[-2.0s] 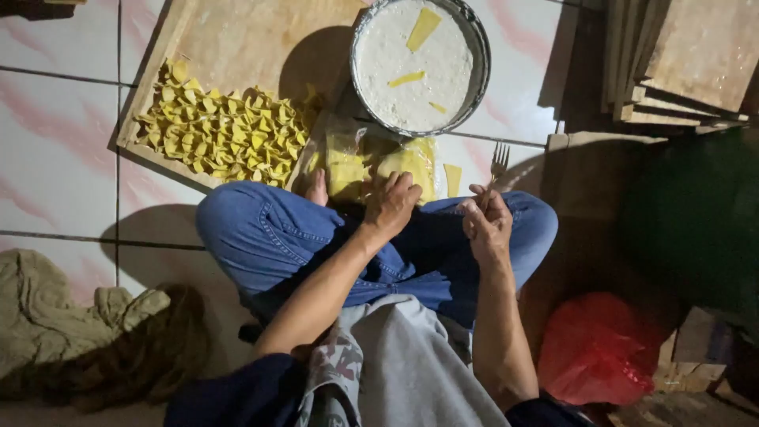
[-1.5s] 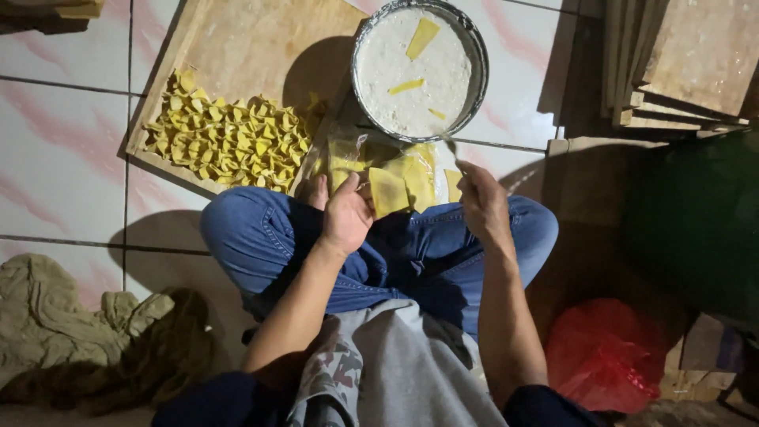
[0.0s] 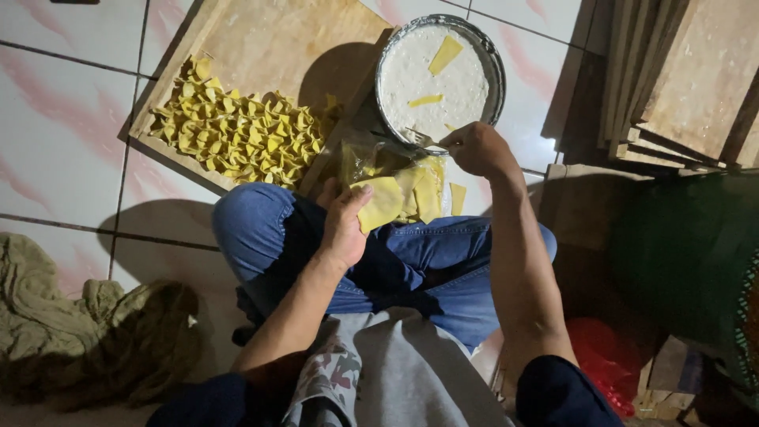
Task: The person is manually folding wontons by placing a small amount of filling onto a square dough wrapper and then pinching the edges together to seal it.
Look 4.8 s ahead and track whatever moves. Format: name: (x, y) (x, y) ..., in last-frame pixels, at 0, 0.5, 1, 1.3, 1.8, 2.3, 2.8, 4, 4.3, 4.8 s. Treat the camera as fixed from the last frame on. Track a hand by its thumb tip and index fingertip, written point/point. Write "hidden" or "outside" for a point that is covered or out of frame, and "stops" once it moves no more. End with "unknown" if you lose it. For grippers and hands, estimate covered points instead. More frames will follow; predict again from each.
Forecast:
metal fork: (434, 144) (420, 163) (433, 184) (438, 141) (434, 150) (422, 183) (397, 202) (449, 159) (427, 135) (418, 179)
yellow wonton wrapper: (378, 202) (370, 173) (359, 156) (367, 168) (366, 167) (368, 163) (375, 172) (370, 173) (373, 180) (376, 179)
left hand: (370, 181)/(363, 181) (353, 152)/(362, 150) (338, 136)/(348, 133) (346, 148)/(347, 145) (348, 150)/(351, 148) (338, 145)/(355, 140) (355, 152)/(373, 143) (350, 153)/(358, 148) (357, 158)/(365, 155) (363, 153)/(371, 156)
right hand: (450, 147)/(440, 143) (445, 191)/(431, 171) (446, 208)/(438, 202) (460, 157)/(443, 150) (461, 170)/(448, 155) (437, 214)/(435, 199) (429, 223)/(414, 208) (469, 180)/(459, 169) (447, 158)/(434, 146) (448, 189)/(441, 181)

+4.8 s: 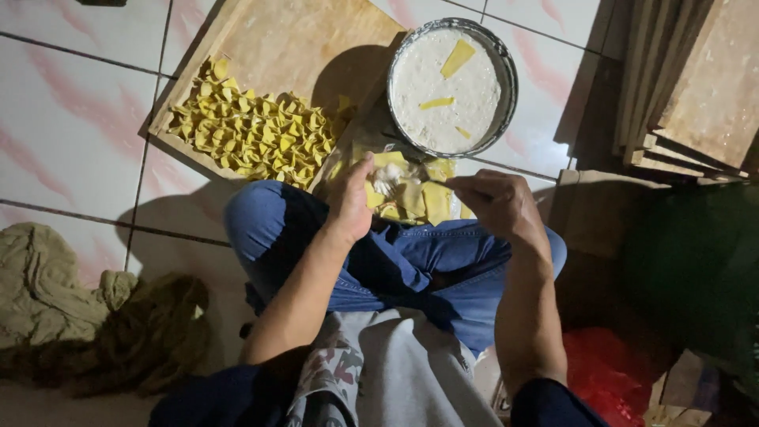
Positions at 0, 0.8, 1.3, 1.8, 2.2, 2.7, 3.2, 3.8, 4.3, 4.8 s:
metal fork: (427, 180) (429, 203) (451, 195) (422, 221) (431, 209) (454, 193) (458, 205) (488, 213) (477, 230) (474, 226)
yellow wonton wrapper: (385, 179) (388, 201) (389, 200) (386, 180) (389, 178) (390, 181) (410, 198) (430, 199) (436, 214) (431, 222)
left hand: (373, 153)/(381, 157) (395, 177)/(392, 183) (389, 170)/(389, 174) (370, 148)/(374, 155) (377, 152)/(380, 149) (367, 158)/(373, 157) (399, 175)/(381, 174) (413, 227)/(416, 192) (423, 215)/(423, 206) (427, 218)/(427, 214)
right hand: (457, 190)/(450, 183) (459, 204)/(445, 204) (481, 203)/(473, 195) (441, 230)/(435, 223) (450, 220)/(447, 215) (450, 217)/(447, 207) (425, 210)/(428, 208) (449, 214)/(456, 209) (447, 225)/(455, 218) (434, 219)/(450, 212)

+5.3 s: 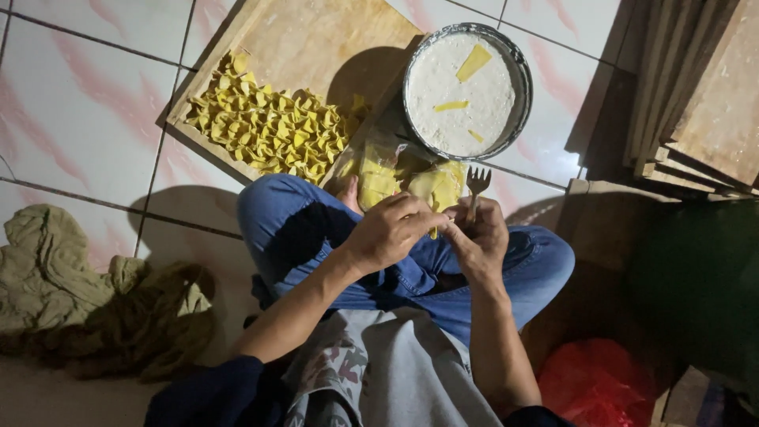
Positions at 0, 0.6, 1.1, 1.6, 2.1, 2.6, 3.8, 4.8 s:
metal fork: (474, 200) (494, 199) (489, 203) (488, 203) (493, 200) (490, 199) (466, 195) (463, 146)
yellow wonton wrapper: (435, 224) (350, 85) (341, 99) hidden hidden hidden hidden hidden
yellow wonton wrapper: hidden hidden hidden (434, 190) (434, 190) (436, 192) (433, 218) (387, 180)
left hand: (435, 221)/(448, 214) (339, 83)/(347, 83) (339, 99)/(344, 96) (338, 90)/(345, 90) (438, 212)/(440, 207) (428, 207)/(430, 204) (446, 220)/(439, 220) (402, 180)/(397, 173)
right hand: (437, 221)/(461, 199) (473, 221)/(480, 208) (469, 227)/(475, 213) (472, 226)/(476, 213) (476, 223)/(479, 210) (474, 223)/(478, 211) (444, 208)/(447, 202) (479, 167)/(465, 154)

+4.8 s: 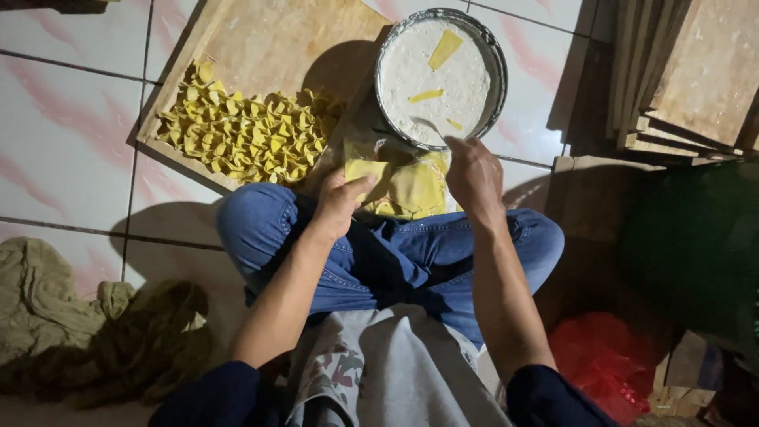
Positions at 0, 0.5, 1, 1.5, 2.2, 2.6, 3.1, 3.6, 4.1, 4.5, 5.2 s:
metal fork: (440, 135) (434, 125) (431, 138) (416, 145) (425, 159) (426, 133) (416, 158) (430, 179) (419, 176) (408, 182) (422, 134)
yellow wonton wrapper: (365, 178) (359, 159) (355, 158) (356, 154) (351, 147) (358, 158) (367, 154) (363, 151) (373, 169) (373, 164) (360, 161)
left hand: (380, 176)/(375, 170) (358, 141)/(352, 150) (344, 135)/(347, 141) (337, 133)/(346, 132) (318, 128)/(336, 124) (333, 137)/(341, 135) (338, 134)/(354, 132) (329, 131)/(344, 129) (369, 140)/(372, 144) (353, 139)/(360, 137) (337, 142)/(338, 138)
right hand: (458, 154)/(443, 142) (456, 152)/(438, 135) (454, 153)/(442, 148) (442, 163)/(429, 148) (447, 185)/(435, 171) (442, 146)/(429, 140) (435, 184)/(428, 173) (445, 204)/(439, 191) (445, 188)/(438, 190) (439, 196)/(426, 190) (433, 150)/(426, 142)

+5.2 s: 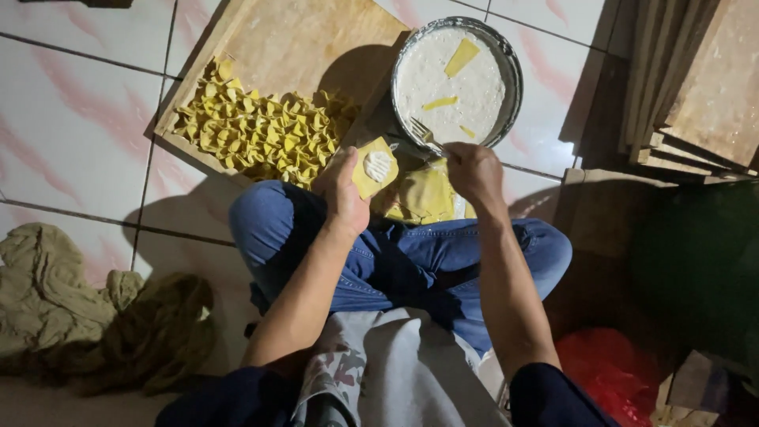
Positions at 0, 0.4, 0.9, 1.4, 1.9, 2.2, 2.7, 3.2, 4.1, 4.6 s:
metal fork: (436, 144) (450, 145) (442, 153) (403, 199) (410, 195) (432, 193) (450, 199) (446, 204) (444, 212) (463, 192)
yellow wonton wrapper: (375, 167) (379, 164) (377, 166) (384, 160) (381, 161) (400, 194) (391, 212) (400, 222) (387, 171) (411, 196)
left hand: (353, 147)/(353, 143) (355, 144)/(363, 141) (345, 145)/(354, 142) (358, 148)/(366, 146) (361, 146)/(375, 143) (399, 175)/(402, 187) (405, 185)/(402, 185) (404, 181)/(406, 192) (362, 149)/(384, 153) (402, 169)/(390, 172)
right hand: (446, 159)/(440, 151) (469, 157)/(458, 152) (460, 172)/(456, 161) (424, 216)/(414, 205) (442, 217)/(428, 205) (461, 199)/(456, 201) (483, 201)/(473, 205) (475, 200)/(466, 197) (460, 232)/(456, 230) (427, 208)/(433, 196)

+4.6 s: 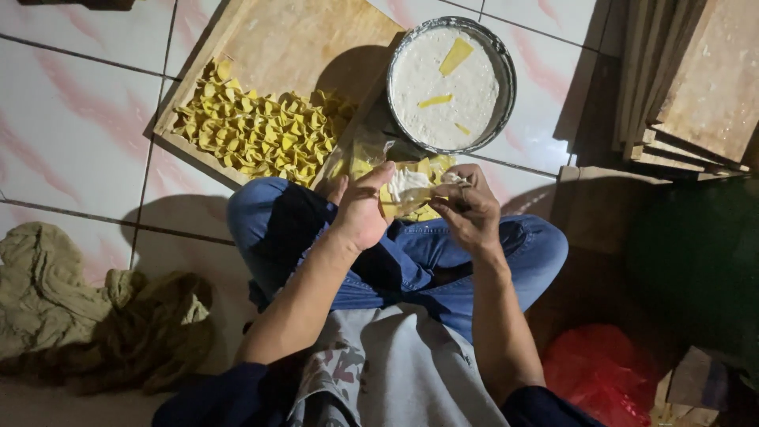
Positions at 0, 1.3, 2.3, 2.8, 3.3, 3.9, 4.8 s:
metal fork: (460, 185) (498, 200) (459, 214) (442, 186) (441, 180) (466, 201) (463, 198)
yellow wonton wrapper: (409, 189) (442, 203) (422, 225) (417, 222) (422, 224) (351, 151) (319, 86)
left hand: (400, 162)/(389, 166) (434, 207)/(431, 209) (417, 228)/(414, 229) (412, 224)/(420, 198) (413, 223)/(435, 215) (344, 166)/(343, 141) (308, 91)/(322, 93)
right hand: (425, 201)/(431, 189) (452, 209)/(459, 198) (423, 232)/(437, 211) (421, 224)/(437, 196) (424, 221)/(441, 196) (458, 229)/(461, 211) (453, 227)/(455, 212)

